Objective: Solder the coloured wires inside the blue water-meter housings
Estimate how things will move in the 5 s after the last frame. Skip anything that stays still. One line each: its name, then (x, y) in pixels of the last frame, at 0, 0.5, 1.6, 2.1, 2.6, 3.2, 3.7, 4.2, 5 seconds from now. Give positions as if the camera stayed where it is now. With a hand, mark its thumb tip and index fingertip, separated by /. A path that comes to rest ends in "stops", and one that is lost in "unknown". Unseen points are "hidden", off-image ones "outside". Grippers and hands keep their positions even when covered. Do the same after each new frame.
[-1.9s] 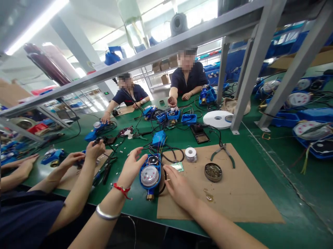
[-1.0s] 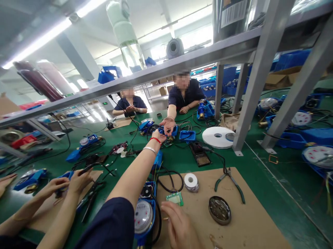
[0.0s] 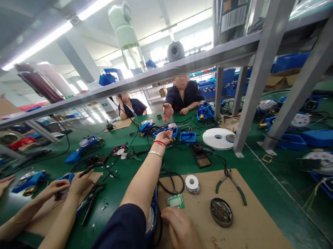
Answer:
bunch of small black heat-shrink tubes: (169, 158) (171, 193) (183, 241) (184, 243) (184, 243) (185, 245) (188, 246) (186, 240) (188, 241)
left hand: (167, 126)/(169, 128) (174, 181)/(173, 170) (182, 240)/(182, 223) (186, 243)/(185, 227) (185, 242)/(184, 222) (181, 238)/(188, 224) (176, 233)/(187, 225) (184, 234)/(188, 222) (188, 242)/(189, 223)
right hand: (173, 223)/(160, 219) (184, 210)/(183, 201) (186, 248)/(186, 248) (184, 244)/outside (184, 248)/outside outside (189, 248)/outside outside/(183, 246) (189, 248)/outside

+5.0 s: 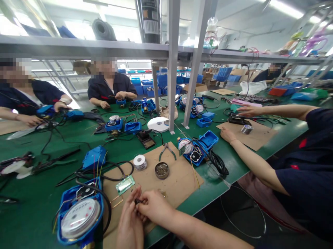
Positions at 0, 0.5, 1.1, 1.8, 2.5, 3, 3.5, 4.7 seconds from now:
left hand: (137, 198)/(138, 189) (137, 203)/(134, 193) (137, 205)/(138, 198) (138, 205)/(140, 202) (137, 207)/(141, 199) (137, 207)/(138, 205) (139, 207)/(142, 206) (136, 205)/(136, 204)
right hand: (140, 207)/(137, 212) (137, 205)/(138, 207) (136, 209)/(137, 212) (139, 207)/(138, 210) (139, 208)/(139, 198) (137, 206)/(144, 202) (138, 206)/(143, 203) (136, 206)/(139, 205)

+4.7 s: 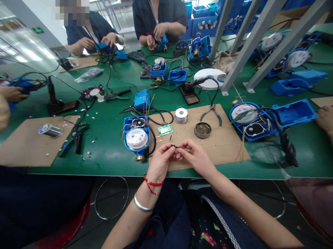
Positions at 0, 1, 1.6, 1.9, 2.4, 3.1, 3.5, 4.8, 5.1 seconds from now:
bunch of small black heat-shrink tubes: (174, 146) (165, 150) (165, 154) (165, 157) (163, 150) hidden hidden hidden hidden
left hand: (176, 147)/(175, 147) (165, 148)/(166, 149) (164, 146)/(165, 146) (165, 146)/(166, 143) (162, 147)/(165, 138) (172, 149)/(171, 147) (175, 151)/(173, 148) (172, 157)/(171, 149) (150, 155)/(151, 145)
right hand: (177, 149)/(179, 149) (168, 149)/(170, 151) (171, 158)/(166, 157) (170, 160)/(167, 164) (169, 167)/(166, 165) (176, 153)/(172, 152) (177, 151)/(176, 153) (164, 160)/(158, 158) (160, 140)/(153, 137)

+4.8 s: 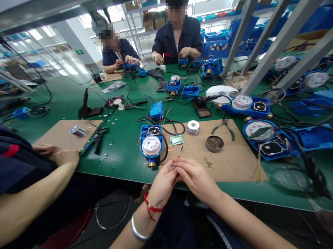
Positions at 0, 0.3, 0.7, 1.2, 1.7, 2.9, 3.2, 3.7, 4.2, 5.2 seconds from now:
bunch of small black heat-shrink tubes: hidden hidden (137, 151) (149, 119) (152, 119) (153, 120) (154, 121) stops
thin yellow and red meter wires: (164, 118) (164, 118) (162, 115) (164, 122) (167, 128) (169, 129) (170, 129) (170, 127) (170, 125) (164, 128)
left hand: (185, 166)/(184, 159) (164, 162)/(165, 153) (137, 149)/(137, 147) (151, 118)/(148, 116) (153, 119)/(151, 117) (154, 118)/(154, 116) (154, 119)/(154, 117) (157, 119)/(158, 117) stops
right hand: (178, 168)/(171, 166) (175, 149)/(168, 146) (157, 121)/(157, 123) (161, 127)/(163, 128) (161, 127)/(163, 131) (165, 125)/(165, 130) (165, 125)/(165, 129) (164, 125)/(164, 127) (172, 121)/(171, 119) (162, 129)/(162, 131)

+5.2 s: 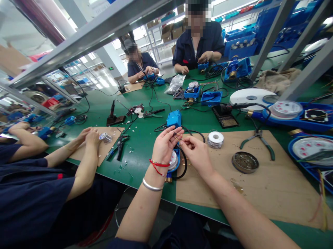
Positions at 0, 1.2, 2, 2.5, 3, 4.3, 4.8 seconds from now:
thin yellow and red meter wires: (183, 141) (183, 139) (178, 138) (176, 137) (176, 135) stops
left hand: (175, 132)/(176, 127) (178, 133)/(177, 127) (179, 132)/(174, 125) (178, 136)/(179, 125) (176, 137)/(182, 132) (186, 133)/(186, 132) (180, 133)/(177, 127)
right hand: (181, 142)/(181, 145) (183, 140)/(187, 139) (183, 141)/(177, 144) (182, 140)/(178, 142) (184, 139)/(179, 142) (178, 142)/(177, 136) (194, 137)/(190, 133)

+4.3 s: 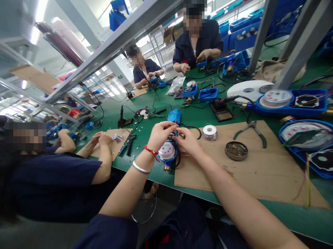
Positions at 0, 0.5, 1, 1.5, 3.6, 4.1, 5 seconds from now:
left hand: (177, 126)/(178, 126) (172, 127)/(171, 122) (145, 159)/(145, 150) (144, 159)/(145, 155) (168, 97)/(167, 97) (162, 100)/(163, 100) (181, 182)/(183, 179)
right hand: (174, 136)/(173, 131) (188, 131)/(185, 127) (200, 153)/(200, 157) (189, 168)/(191, 174) unknown

